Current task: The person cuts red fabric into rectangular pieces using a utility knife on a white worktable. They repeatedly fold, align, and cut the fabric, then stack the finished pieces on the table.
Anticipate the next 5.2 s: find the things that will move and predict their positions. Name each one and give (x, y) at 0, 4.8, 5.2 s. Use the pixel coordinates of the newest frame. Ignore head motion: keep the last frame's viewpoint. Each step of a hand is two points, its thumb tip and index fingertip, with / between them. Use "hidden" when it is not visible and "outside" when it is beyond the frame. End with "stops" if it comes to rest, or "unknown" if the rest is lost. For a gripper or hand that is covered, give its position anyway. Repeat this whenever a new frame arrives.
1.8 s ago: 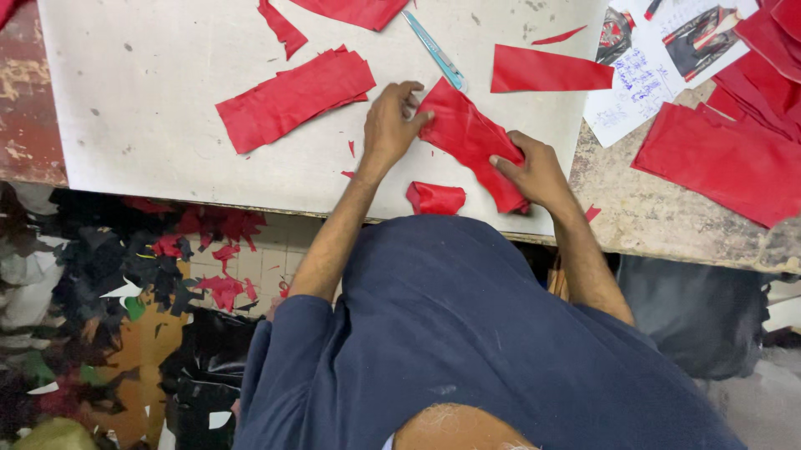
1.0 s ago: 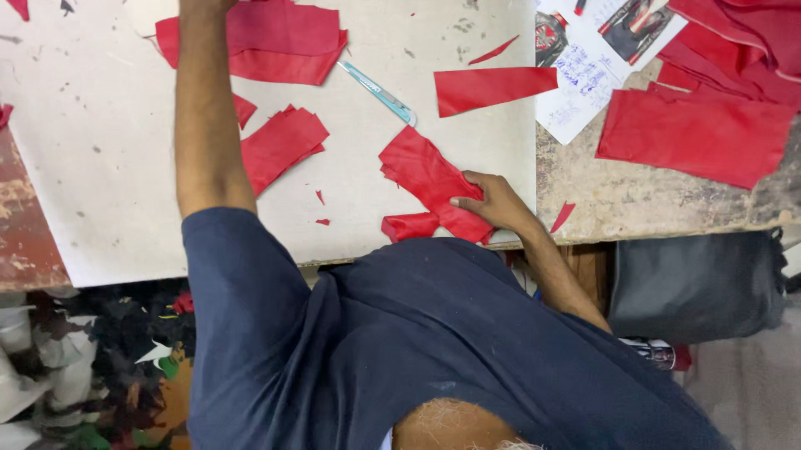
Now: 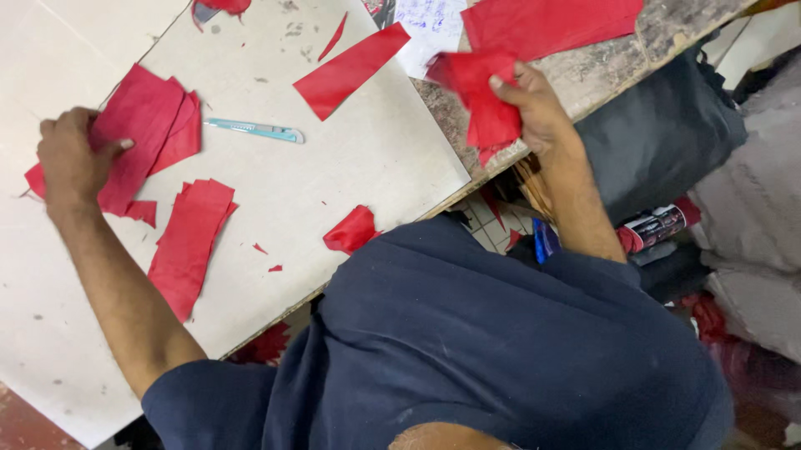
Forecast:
stack of red fabric rectangles: (483, 98) hidden (312, 113)
small folded red fabric scrap: (352, 230) (309, 210) hidden
left hand: (132, 144)/(98, 120) (291, 335)/(288, 325) (333, 290)/(329, 276)
right hand: (494, 83)/(485, 66) (312, 203)/(309, 199) (446, 256)/(434, 236)

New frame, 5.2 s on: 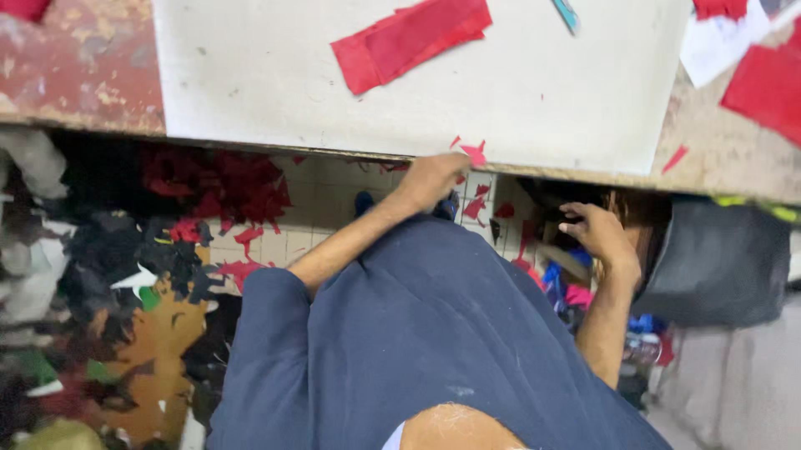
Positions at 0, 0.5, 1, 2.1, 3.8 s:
red fabric piece with long thin tail: hidden hidden outside outside (216, 16)
left hand: (460, 176)/(469, 162) (405, 138)/(404, 125) (127, 47)/(107, 22) outside outside
right hand: (559, 223)/(559, 202) (410, 93)/(382, 74) outside outside (288, 64)/(269, 40)

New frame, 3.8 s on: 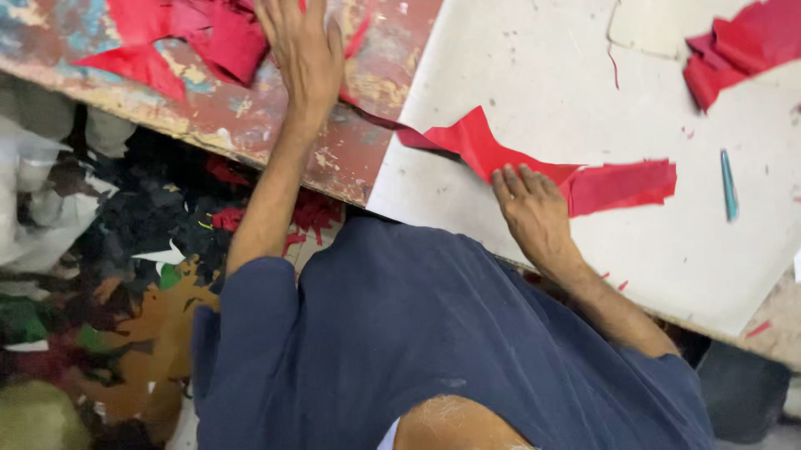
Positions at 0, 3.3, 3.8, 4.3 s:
teal utility knife: (728, 185) hidden (521, 160) hidden
red fabric piece with long thin tail: (482, 148) hidden (494, 213) (417, 207)
right hand: (510, 191)/(500, 165) (483, 255)/(482, 233) (512, 205)/(536, 168) (683, 193)/(715, 193)

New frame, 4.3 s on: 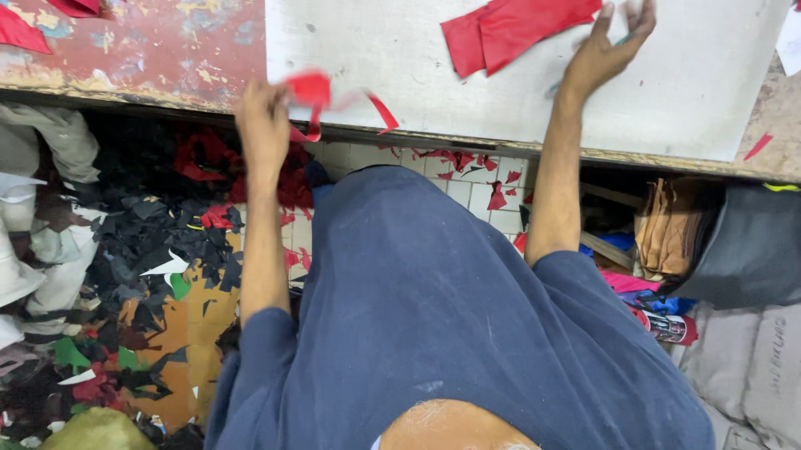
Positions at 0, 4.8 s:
stack of red fabric rectangles: (519, 27) (648, 27)
left hand: (287, 97)/(287, 87) (401, 104)/(410, 79)
right hand: outside (704, 1)/outside

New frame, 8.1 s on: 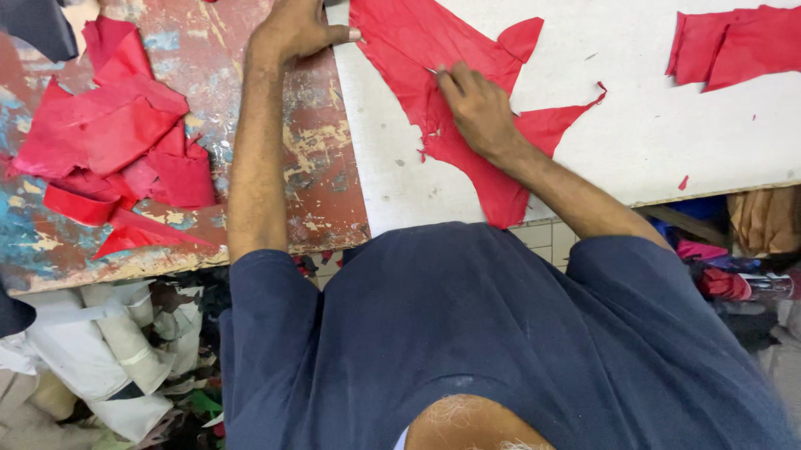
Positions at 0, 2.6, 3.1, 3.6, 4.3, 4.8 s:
teal utility knife: (453, 81) hidden hidden (556, 101) (529, 111) (342, 68)
large pointed red fabric piece: (453, 100) (453, 100) (453, 100) (453, 100) (472, 135) hidden

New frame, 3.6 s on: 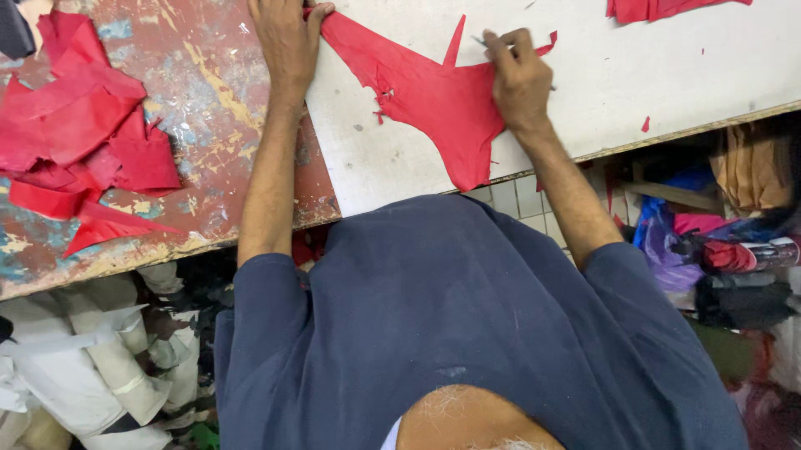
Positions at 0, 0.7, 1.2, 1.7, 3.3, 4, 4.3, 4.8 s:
teal utility knife: (507, 58) (484, 72) (287, 34) (293, 72) outside (580, 95) (551, 97) (548, 124)
red fabric piece with ragged edge: hidden hidden hidden (179, 99) outside (461, 91) stops
left hand: (328, 4)/outside (275, 46)/(268, 32) (203, 98)/(204, 91) (222, 90)/(213, 75) outside/(338, 1) (512, 142)/(516, 95) (521, 74)/(537, 39) (528, 75)/(537, 38)
right hand: (497, 51)/(491, 33) (463, 80)/(478, 86) (278, 52)/(261, 36) (272, 96)/(241, 46) outside (584, 109)/(587, 90) (545, 96)/(555, 72) (540, 132)/(545, 107)

